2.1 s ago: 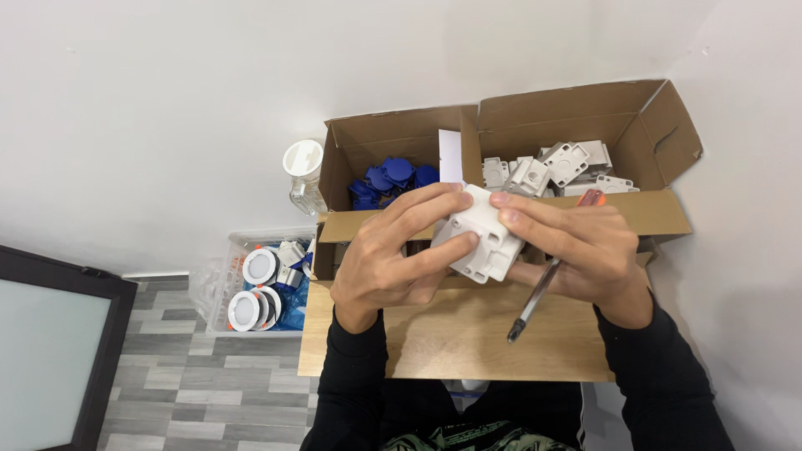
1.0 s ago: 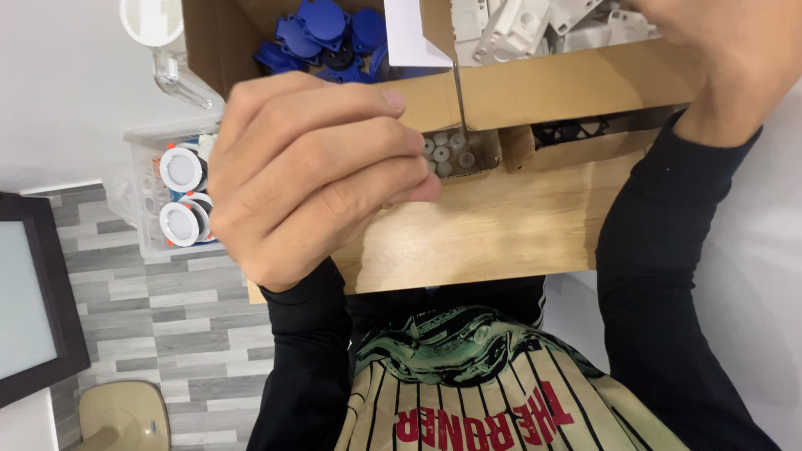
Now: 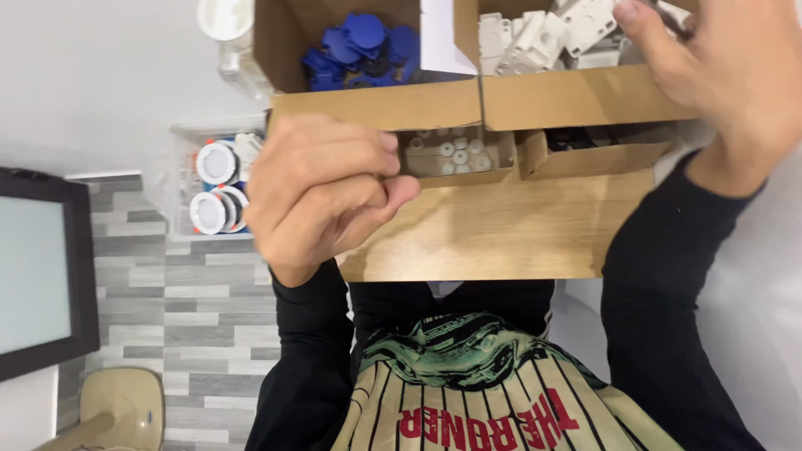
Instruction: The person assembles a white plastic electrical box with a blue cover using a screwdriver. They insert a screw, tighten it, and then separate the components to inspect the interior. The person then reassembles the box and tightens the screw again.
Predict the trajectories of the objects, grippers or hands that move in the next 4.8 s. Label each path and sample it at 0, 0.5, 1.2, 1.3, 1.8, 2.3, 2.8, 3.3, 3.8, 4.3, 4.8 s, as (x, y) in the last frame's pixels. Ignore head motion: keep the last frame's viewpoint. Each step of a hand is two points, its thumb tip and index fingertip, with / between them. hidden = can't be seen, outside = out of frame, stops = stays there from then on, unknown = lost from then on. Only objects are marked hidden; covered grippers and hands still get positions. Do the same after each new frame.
orange-handled screwdriver: hidden (634, 225) (631, 347) (622, 328) (562, 241) (559, 215) (553, 209) stops
white electrical box with blue cover: hidden hidden hidden hidden hidden hidden hidden hidden hidden (219, 250) (412, 246)
left hand: (416, 182)/(376, 195) (348, 234)/(328, 270) (302, 328)/(305, 359) (325, 329)/(319, 357) (382, 321)/(362, 342) (271, 242)/(266, 254) (307, 201)/(295, 188) (311, 185)/(303, 172) (291, 200)/(284, 189) (185, 244)/(194, 222) (435, 267)/(428, 223)
right hand: (630, 1)/(658, 3) (639, 209)/(625, 242) (637, 330)/(621, 353) (614, 329)/(605, 345) (515, 239)/(521, 230) (517, 211)/(508, 205) (515, 205)/(506, 197) (506, 198)/(501, 189) (506, 201)/(506, 190) (515, 210)/(517, 199) (440, 267)/(442, 216)

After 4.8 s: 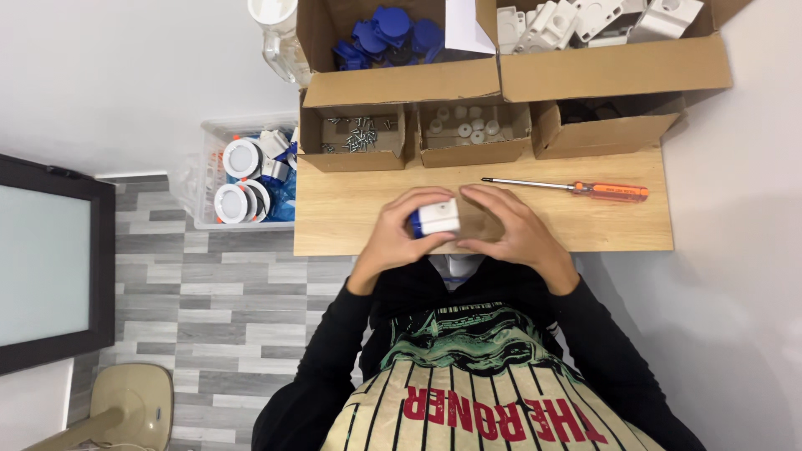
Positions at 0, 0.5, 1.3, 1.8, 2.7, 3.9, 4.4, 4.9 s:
white electrical box with blue cover: (435, 219) (453, 219) (453, 214) (454, 212) stops
small white threaded cap: (444, 209) (463, 212) (463, 209) (462, 209) (461, 200) (464, 203) hidden hidden
left hand: (456, 239)/(451, 197) (462, 213)/(473, 199) (466, 215)/(471, 188) (467, 217)/(463, 188) (461, 216)/(467, 200) (473, 210)/(474, 199) (470, 209)/(475, 203) (460, 206)/(482, 208)
right hand: (460, 242)/(463, 192) (455, 233)/(458, 182) (453, 227)/(459, 187) stops

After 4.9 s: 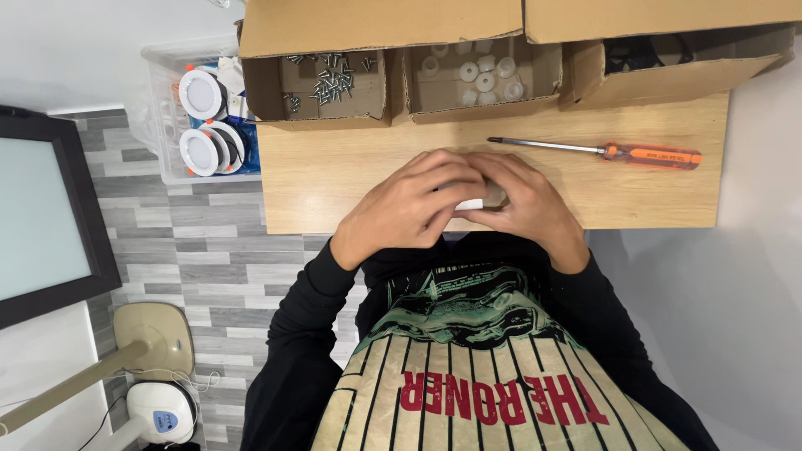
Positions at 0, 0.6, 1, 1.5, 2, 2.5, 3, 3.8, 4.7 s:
white electrical box with blue cover: (460, 198) (457, 196) (455, 196) (455, 196) (455, 195) (452, 192) (450, 193) (453, 190) (437, 186)
small white threaded cap: hidden hidden hidden hidden hidden (393, 150) (411, 142) hidden hidden
left hand: (460, 195)/(490, 197) (477, 206)/(483, 186) (466, 199)/(476, 193) (472, 202)/(480, 197) (456, 181)/(462, 186) (383, 140)/(415, 137) (434, 150)/(419, 136) (438, 128)/(446, 101) (408, 214)/(460, 196)
right hand: (454, 206)/(465, 162) (458, 207)/(469, 166) (452, 209)/(463, 166) (455, 210)/(463, 168) (455, 212)/(462, 165) (452, 215)/(457, 164) (451, 214)/(457, 165) (451, 215)/(459, 162) (612, 172)/(641, 141)

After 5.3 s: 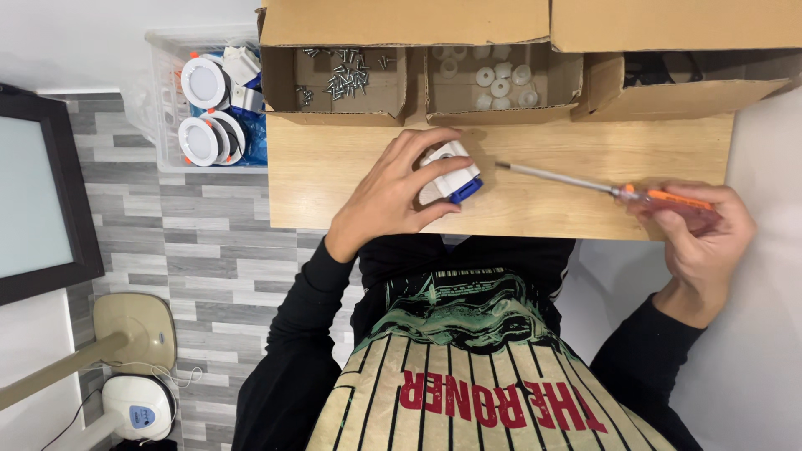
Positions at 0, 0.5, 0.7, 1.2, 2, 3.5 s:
orange-handled screwdriver: (608, 189) (595, 208) (594, 216) (588, 210) stops
left hand: (462, 210)/(470, 161) (482, 203)/(466, 159) (473, 198)/(468, 159) stops
right hand: (659, 206)/(674, 192) (664, 220)/(663, 207) (662, 228)/(662, 213) (655, 224)/(654, 210) (656, 217)/(651, 212) (636, 229)/(654, 210)

